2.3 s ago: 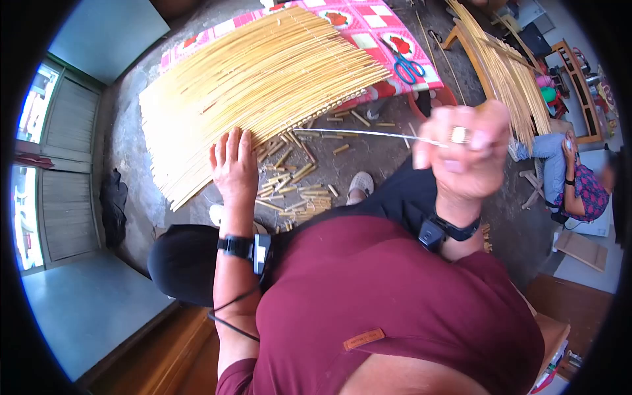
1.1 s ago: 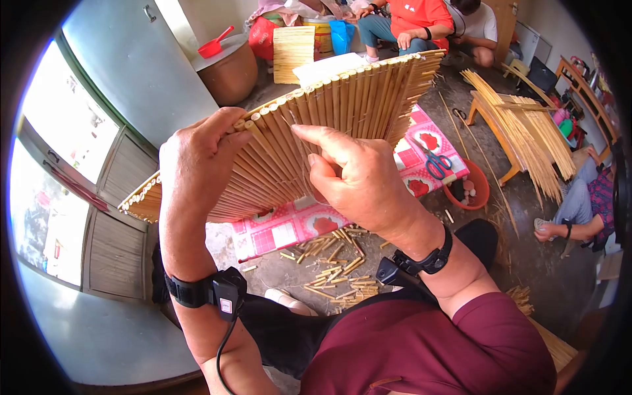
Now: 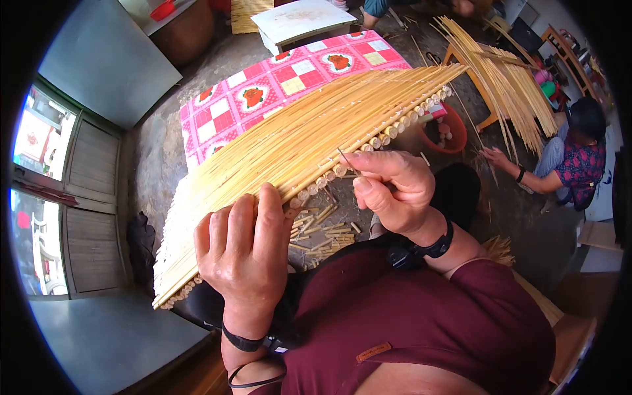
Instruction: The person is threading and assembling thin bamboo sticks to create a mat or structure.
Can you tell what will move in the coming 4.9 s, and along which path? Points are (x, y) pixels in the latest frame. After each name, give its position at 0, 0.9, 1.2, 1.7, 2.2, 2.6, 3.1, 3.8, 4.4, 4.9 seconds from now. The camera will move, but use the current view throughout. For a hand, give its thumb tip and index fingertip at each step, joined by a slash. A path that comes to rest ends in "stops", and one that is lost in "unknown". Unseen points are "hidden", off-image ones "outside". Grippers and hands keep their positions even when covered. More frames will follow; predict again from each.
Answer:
bamboo stick mat: (286, 143) (278, 85) (266, 74) (252, 77) (263, 83) (283, 138) (280, 136) (252, 93) (224, 99) (221, 106)
needle with white thread: (349, 163) (288, 123) (271, 94) (253, 103) (268, 115) (313, 185) (309, 182) (260, 124) (220, 92) (225, 101)
left hand: (287, 211)/(268, 187) (215, 128)/(206, 101) (210, 98)/(193, 79) (198, 108)/(189, 86) (231, 118)/(211, 104) (287, 194)/(277, 174) (280, 189)/(269, 170) (189, 124)/(178, 109) (167, 95)/(162, 88) (172, 102)/(163, 92)
right hand: (359, 182)/(347, 158) (313, 148)/(286, 111) (296, 126)/(279, 92) (277, 129)/(259, 98) (289, 138)/(271, 108) (327, 196)/(317, 180) (322, 194)/(310, 179) (293, 149)/(275, 124) (242, 112)/(225, 88) (248, 122)/(231, 96)

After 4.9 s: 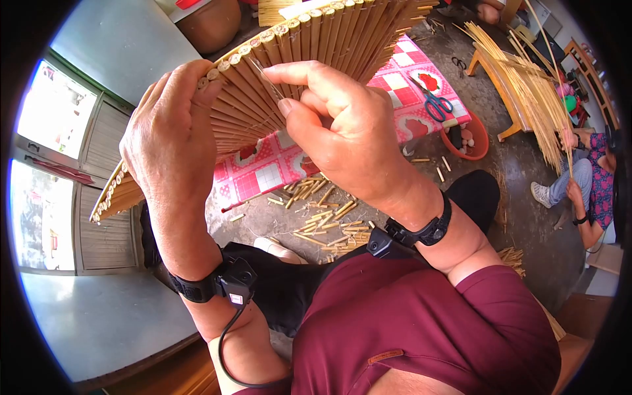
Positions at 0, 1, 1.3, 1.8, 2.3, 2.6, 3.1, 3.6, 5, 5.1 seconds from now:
bamboo stick mat: (262, 89) (327, 146) (328, 147) (330, 144) (330, 146) (302, 140) (286, 156) (279, 165) (282, 172) (281, 171)
needle with white thread: (269, 83) (357, 189) (358, 188) (353, 187) (339, 173) (348, 189) (313, 183) (293, 184) (298, 165) (294, 166)
left hand: (211, 79)/(201, 69) (318, 196)/(327, 170) (322, 197)/(330, 172) (322, 200)/(331, 173) (321, 203)/(332, 175) (302, 192)/(307, 175) (284, 198)/(306, 209) (298, 186)/(306, 189) stops
right hand: (290, 106)/(274, 79) (368, 199)/(354, 179) (366, 197)/(355, 183) (361, 196)/(352, 185) (356, 190)/(352, 190) (361, 193)/(356, 186) (318, 185)/(317, 181) (291, 176)/(293, 174) (327, 83)/(316, 87) (319, 91)/(311, 93)

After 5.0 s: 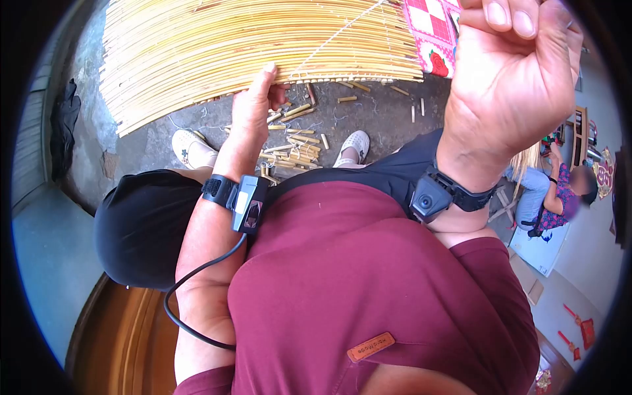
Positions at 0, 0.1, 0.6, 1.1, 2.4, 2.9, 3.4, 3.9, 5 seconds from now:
bamboo stick mat: (247, 41) (247, 39) (247, 40) (246, 43) (243, 42) (241, 41) (249, 39) (263, 34) (263, 33)
needle with white thread: (341, 32) (338, 28) (305, 73) (300, 75) hidden hidden (313, 61) (308, 64) (284, 89)
left hand: (272, 67)/(281, 76) (271, 66)/(280, 75) (272, 67)/(277, 76) (272, 67)/(278, 76) (270, 69)/(277, 78) (268, 68)/(278, 86) (256, 67)/(266, 79) (253, 69)/(264, 80) (251, 65)/(262, 94)

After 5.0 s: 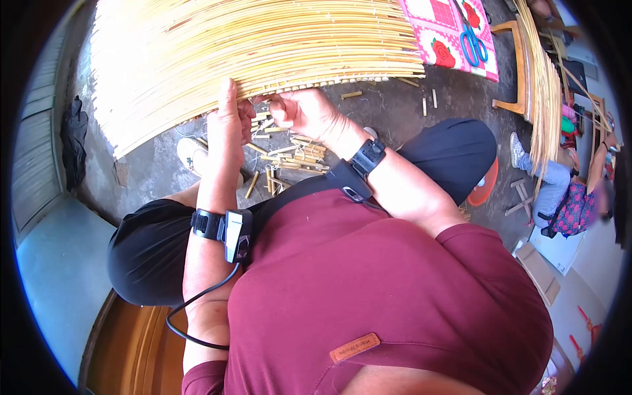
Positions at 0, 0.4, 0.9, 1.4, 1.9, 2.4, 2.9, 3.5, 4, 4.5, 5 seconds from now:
bamboo stick mat: (237, 44) (238, 44) (242, 51) (253, 20) outside outside outside (279, 12) outside hidden hidden
needle with white thread: (267, 101) (264, 107) (271, 96) (284, 77) (319, 31) (360, 64) (352, 66) (372, 81) (387, 69) hidden hidden
left hand: (228, 80)/(245, 108) (224, 80)/(239, 80) (250, 79)/(273, 94) (233, 42)/(291, 79) (137, 29)/(306, 47) (107, 60)/(256, 67) (226, 40)/(304, 65) (298, 109)/(289, 90) (267, 59)/(275, 25) unknown
right hand: (279, 88)/(262, 85) (271, 88)/(279, 101) (265, 76)/(262, 88) (277, 51)/(274, 56) (363, 37)/(347, 82) (379, 71)/(401, 123) (388, 97)/(385, 103) (411, 98)/(413, 102) (452, 99)/(452, 100) unknown

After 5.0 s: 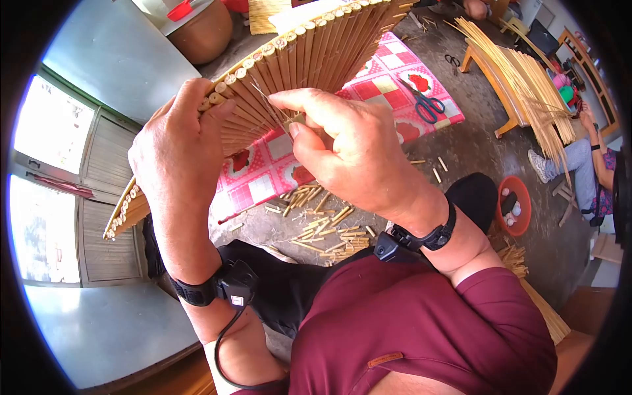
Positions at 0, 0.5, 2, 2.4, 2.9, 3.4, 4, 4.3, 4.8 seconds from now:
bamboo stick mat: (272, 84) (267, 88) (291, 141) (294, 142) (290, 140) (293, 137) (252, 105) stops
needle with white thread: (269, 101) (267, 101) (324, 174) (326, 181) (320, 181) (314, 176) (249, 100) (240, 101) (246, 109)
left hand: (222, 104)/(205, 97) (225, 104)/(207, 97) (285, 186)/(283, 159) (290, 191)/(286, 165) (274, 189)/(274, 162) (272, 179)/(266, 155) (198, 96)/(191, 80) (200, 101)/(192, 87) (207, 109)/(196, 93)
right hand: (298, 123)/(276, 97) (298, 122)/(286, 102) (334, 180)/(325, 169) (334, 183)/(330, 174) (335, 193)/(318, 171) (335, 198)/(312, 165) (275, 122)/(250, 92) (265, 124)/(245, 96) (270, 135)/(245, 98)

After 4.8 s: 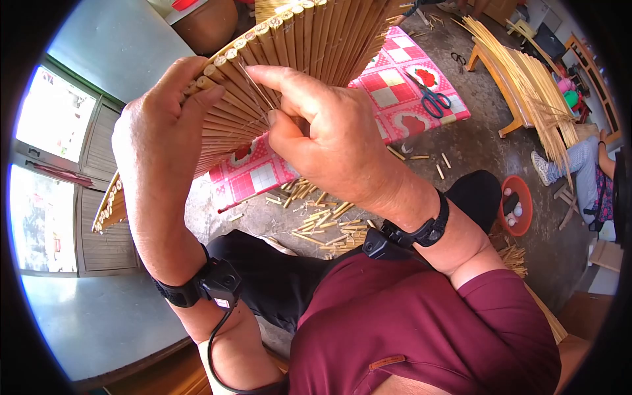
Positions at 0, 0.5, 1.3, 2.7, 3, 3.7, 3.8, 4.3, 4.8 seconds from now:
bamboo stick mat: (257, 84) (267, 78) (289, 113) (285, 162) (285, 168) stops
needle with white thread: (255, 85) (269, 99) (307, 143) hidden hidden (292, 178) (287, 180) (274, 183) (272, 173)
left hand: (213, 86)/(202, 70) (221, 110)/(211, 83) (262, 154)/(258, 125) (298, 205)/(290, 195) (304, 191)/(319, 201) (310, 183)/(322, 194) (311, 183)/(321, 194) (309, 195)/(320, 199) (303, 184)/(314, 188)
right hand: (279, 113)/(255, 73) (292, 124)/(271, 91) (326, 161)/(309, 132) (330, 179)/(324, 176) (319, 184)/(319, 182) (280, 132)/(282, 138) (269, 129)/(273, 139) (257, 121)/(257, 131) (256, 115)/(255, 124)

